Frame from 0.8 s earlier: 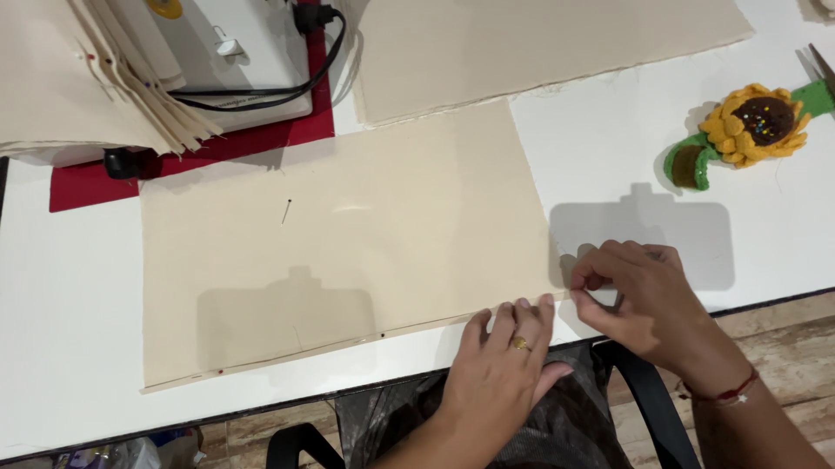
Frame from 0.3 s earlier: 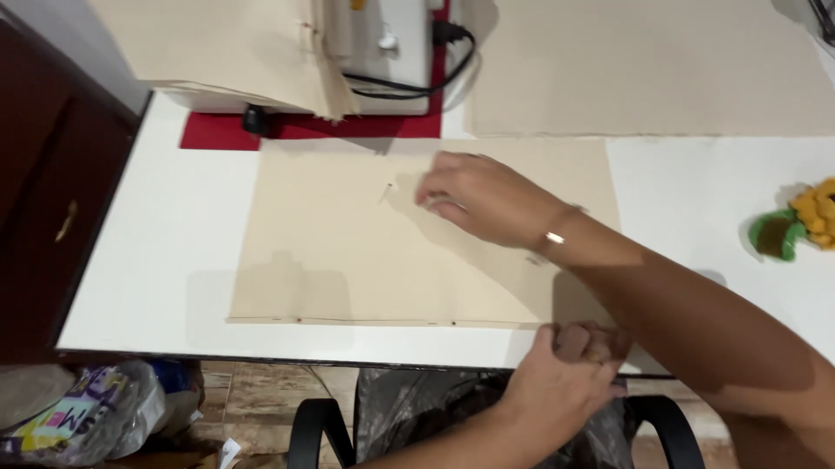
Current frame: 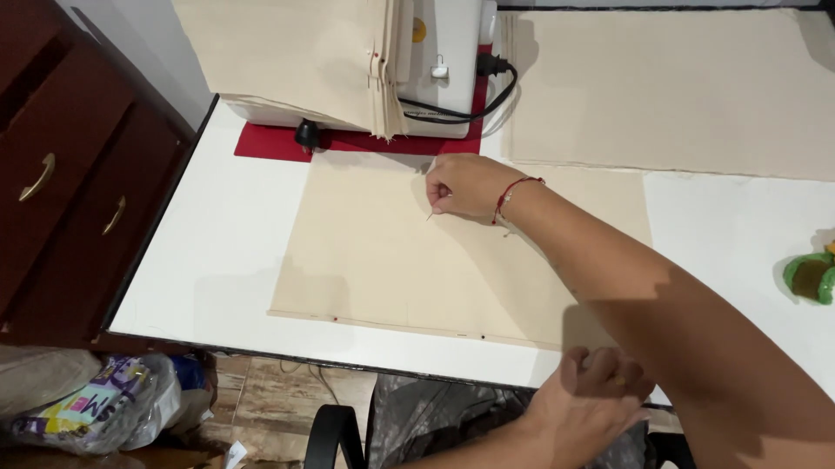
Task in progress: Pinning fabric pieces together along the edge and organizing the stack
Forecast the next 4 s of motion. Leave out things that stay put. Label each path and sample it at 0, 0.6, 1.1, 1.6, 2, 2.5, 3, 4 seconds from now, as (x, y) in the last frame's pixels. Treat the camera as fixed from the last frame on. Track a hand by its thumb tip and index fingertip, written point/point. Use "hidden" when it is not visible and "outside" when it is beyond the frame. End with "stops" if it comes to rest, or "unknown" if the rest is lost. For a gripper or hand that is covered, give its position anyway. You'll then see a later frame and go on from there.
dark-headed sewing pin: (432, 212) (641, 282) (644, 318) (647, 355) hidden hidden hidden hidden
left hand: (643, 404)/(632, 382) (647, 421)/(655, 358) (653, 423)/(642, 359) (636, 424)/(617, 381) (634, 424)/(617, 379) (636, 425)/(619, 382) (633, 421)/(609, 382) (632, 419)/(604, 387)
right hand: (438, 207)/(439, 211) (660, 293)/(647, 278) (686, 366)/(668, 361) (670, 362)/(648, 349) (666, 365)/(646, 348) (671, 373)/(645, 353) (653, 359)/(641, 350) (634, 349)/(620, 348)

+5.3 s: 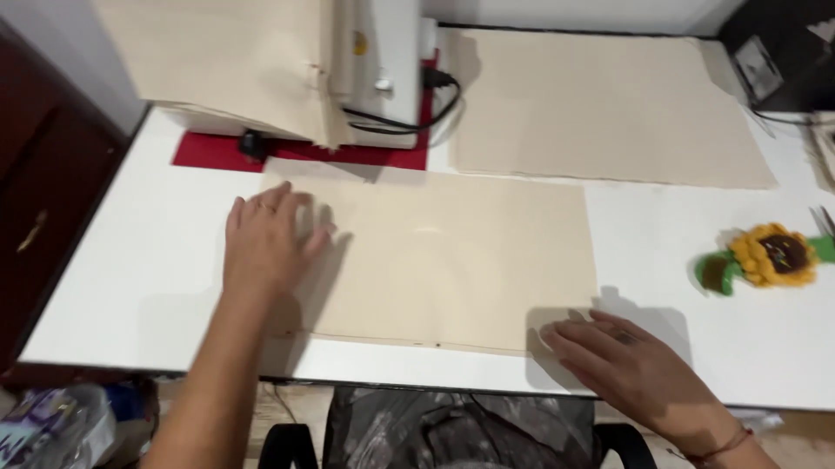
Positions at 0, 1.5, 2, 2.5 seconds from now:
beige fabric piece with pinned hem: (428, 258) outside outside outside
left hand: (333, 227)/(309, 202) outside (137, 94)/(125, 60) (161, 116)/(141, 88)
right hand: (571, 371)/(546, 339) (547, 2)/outside outside outside

